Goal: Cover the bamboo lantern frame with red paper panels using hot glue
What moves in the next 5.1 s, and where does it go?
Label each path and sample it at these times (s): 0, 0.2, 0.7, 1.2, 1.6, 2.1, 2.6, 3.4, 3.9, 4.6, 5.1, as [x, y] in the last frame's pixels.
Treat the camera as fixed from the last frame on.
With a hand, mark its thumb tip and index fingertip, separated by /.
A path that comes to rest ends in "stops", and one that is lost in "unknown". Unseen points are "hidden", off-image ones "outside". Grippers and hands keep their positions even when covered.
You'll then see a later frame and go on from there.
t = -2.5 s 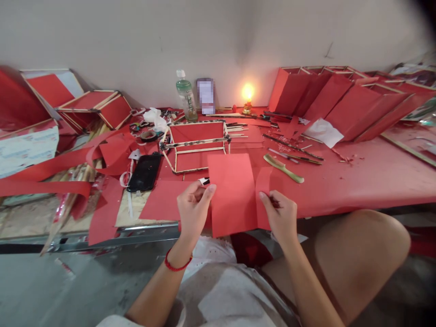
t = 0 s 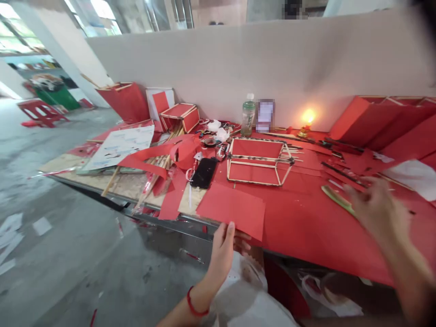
red paper panel: [240, 213] [237, 212] [235, 208] [264, 205] [272, 203] [282, 206] [299, 196] [311, 212] stops
red paper panel: [213, 202] [213, 202] [212, 197] [246, 204] [251, 202] [261, 204] [240, 183] [255, 143] [259, 146] [257, 152] [258, 153]
left hand: [238, 219]/[237, 232] [233, 220]/[234, 237] [199, 201]/[188, 194] [246, 198]/[242, 192] [250, 202]/[249, 201] [247, 202]/[241, 212] [222, 183]/[218, 196] [240, 135]/[223, 143] [240, 143]/[232, 142] [235, 152]/[230, 151] [236, 155]/[230, 153]

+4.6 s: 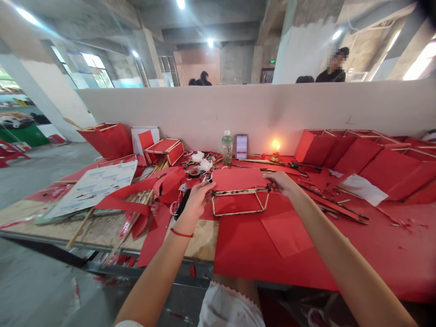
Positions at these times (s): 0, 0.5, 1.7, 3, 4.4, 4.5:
bamboo lantern frame: [239, 198] [239, 198] [245, 205] [247, 210] [247, 207] [246, 206]
red paper panel: [239, 179] [240, 180] [242, 193] [243, 194] [243, 190] [242, 189]
left hand: [218, 183]/[213, 183] [219, 186]/[213, 184] [219, 225]/[214, 227] [218, 210]/[216, 206] [224, 203]/[221, 201] [224, 203]/[222, 202]
right hand: [261, 177]/[267, 179] [260, 180]/[265, 182] [271, 216]/[272, 220] [274, 205]/[272, 203] [271, 200]/[271, 199] [272, 200]/[272, 198]

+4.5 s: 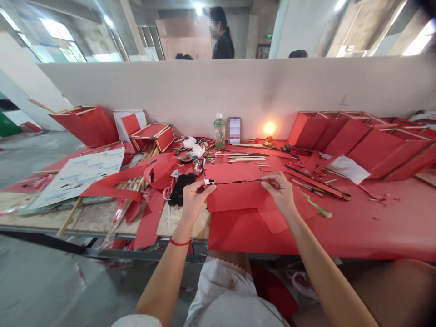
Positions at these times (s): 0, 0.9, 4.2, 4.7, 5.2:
bamboo lantern frame: [236, 188] [234, 188] [242, 193] [234, 198] [241, 190]
red paper panel: [234, 173] [231, 173] hidden [260, 185] [262, 178]
left hand: [216, 186]/[213, 186] [215, 202]/[206, 193] [236, 227]/[224, 192] [217, 194]/[217, 185] [223, 187]/[222, 183]
right hand: [263, 182]/[263, 180] [226, 183]/[225, 183] unknown

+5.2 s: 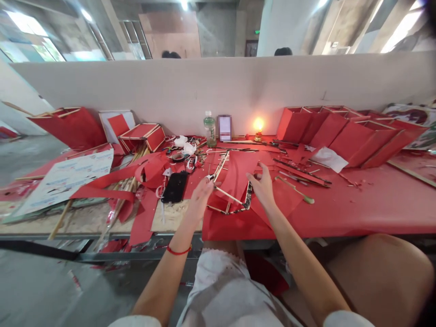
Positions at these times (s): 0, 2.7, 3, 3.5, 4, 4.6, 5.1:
bamboo lantern frame: [230, 184] [232, 192] [231, 190] [231, 191] [230, 197] [232, 200] [233, 201]
red paper panel: [249, 173] [253, 168] [251, 166] [272, 154] [233, 176] [231, 183] [234, 171]
left hand: [212, 182]/[211, 179] [195, 188]/[198, 186] [198, 186]/[202, 188] [200, 188]/[201, 190] [199, 189]/[202, 190] [199, 191]/[202, 191] [201, 196]/[197, 194]
right hand: [247, 175]/[254, 166] [262, 175]/[261, 176] [259, 174]/[261, 180] [276, 165]/[289, 167] [240, 184]/[248, 174] [238, 190]/[238, 187] [239, 193]/[234, 190]

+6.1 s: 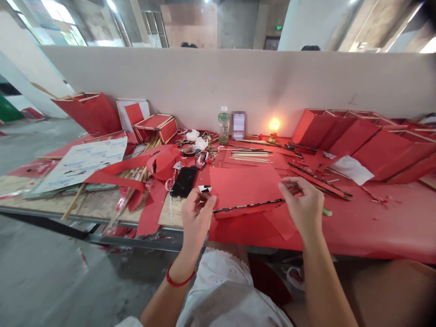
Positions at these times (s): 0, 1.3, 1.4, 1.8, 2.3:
left hand: [215, 195]/[212, 197] [220, 204]/[218, 196] [219, 205]/[220, 202] stops
right hand: [281, 183]/[281, 183] [279, 193]/[279, 184] [280, 194]/[278, 189] [276, 196]/[270, 190] [249, 203]/[242, 206]

